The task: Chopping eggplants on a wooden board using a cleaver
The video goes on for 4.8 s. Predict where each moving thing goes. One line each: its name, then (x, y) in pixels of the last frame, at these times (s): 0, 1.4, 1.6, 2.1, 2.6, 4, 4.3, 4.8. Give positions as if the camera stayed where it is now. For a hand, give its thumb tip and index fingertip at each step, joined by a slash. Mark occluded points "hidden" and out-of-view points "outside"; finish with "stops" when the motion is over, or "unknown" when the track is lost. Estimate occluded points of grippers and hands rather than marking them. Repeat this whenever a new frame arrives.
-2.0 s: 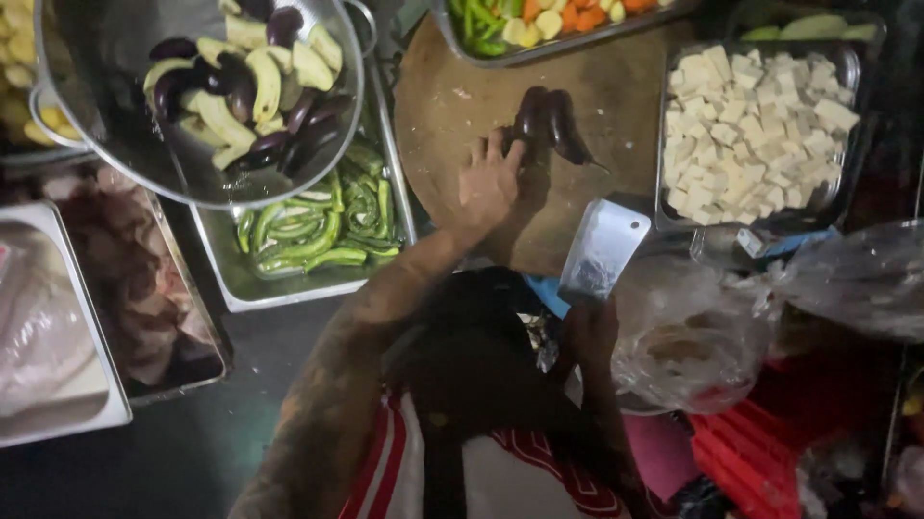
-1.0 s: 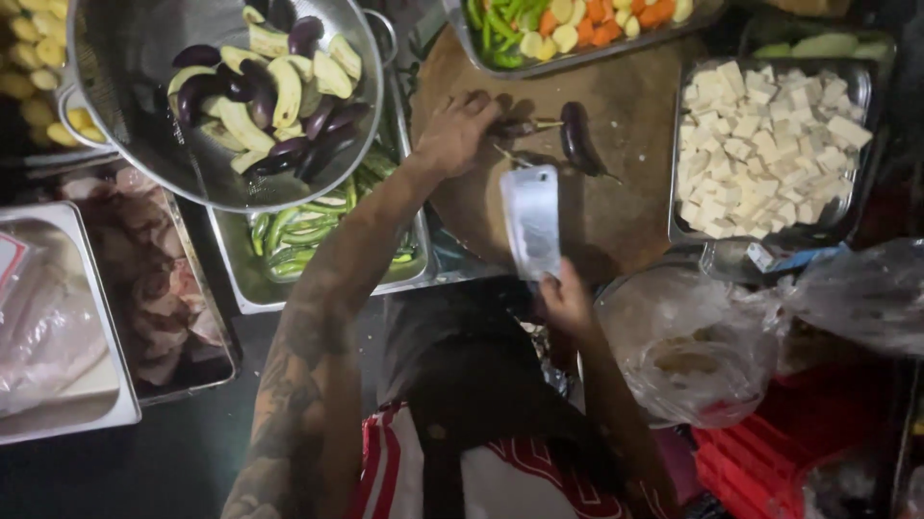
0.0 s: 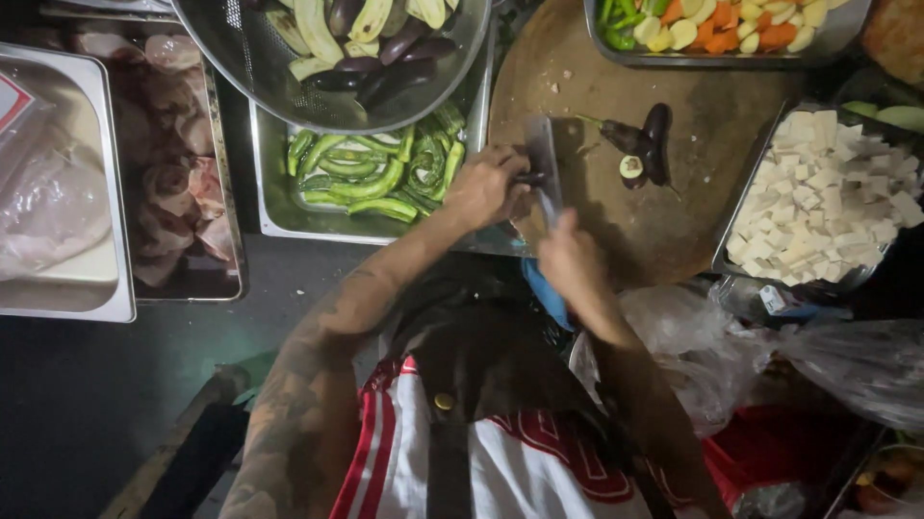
steel cleaver with wooden handle: (544, 170) (555, 186) (551, 179) (640, 179) (625, 246) (617, 208) (585, 199) (566, 137)
small purple eggplant: (525, 179) (523, 176) (523, 176) (541, 179) (416, 74) hidden hidden hidden
curved purple eggplant: (657, 143) (657, 143) (657, 143) (657, 143) (657, 143) (530, 164) (529, 167) (513, 157)
left hand: (526, 189)/(528, 170) (530, 180)/(527, 165) (530, 181)/(527, 167) (540, 205)/(538, 154) (440, 87)/(432, 63) (531, 188)/(539, 157) (531, 181)/(536, 159) (501, 173)/(511, 143)
right hand: (551, 246)/(570, 221) (576, 251)/(587, 234) (569, 247)/(582, 227) (611, 251)/(616, 250) (597, 302)/(601, 294) (601, 266)/(599, 263) (598, 267)/(603, 252) (575, 208)/(588, 182)

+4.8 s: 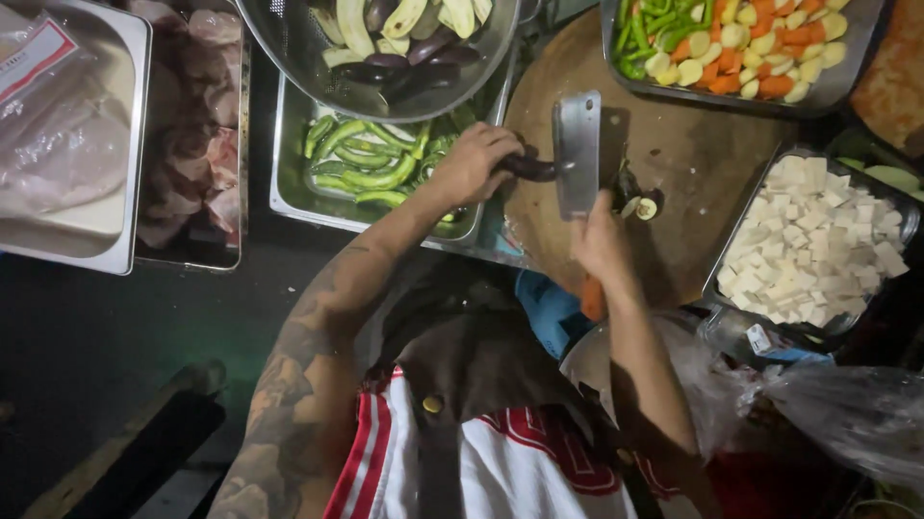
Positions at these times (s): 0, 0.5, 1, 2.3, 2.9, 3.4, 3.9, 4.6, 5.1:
steel cleaver with wooden handle: (577, 154) (572, 148) (564, 214) (586, 187) (577, 209) (574, 196) (553, 181) (647, 249) (633, 257)
curved purple eggplant: (525, 167) (528, 186) (527, 191) (532, 167) (533, 169) (534, 167) (528, 168) (529, 188) (520, 184)
left hand: (513, 180)/(526, 152) (519, 197)/(527, 172) (523, 210)/(530, 191) (539, 180)/(544, 160) (542, 181)/(540, 157) (542, 180)/(540, 158) (538, 184)/(539, 163) (536, 215)/(537, 165) (529, 217)/(531, 163)
right hand: (580, 222)/(595, 200) (577, 210)/(591, 198) (573, 277)/(587, 260) (576, 257)/(591, 244) (578, 273)/(590, 262) (584, 257)/(591, 248) (542, 250)/(568, 230) (613, 291)/(621, 283) (609, 294)/(604, 288)

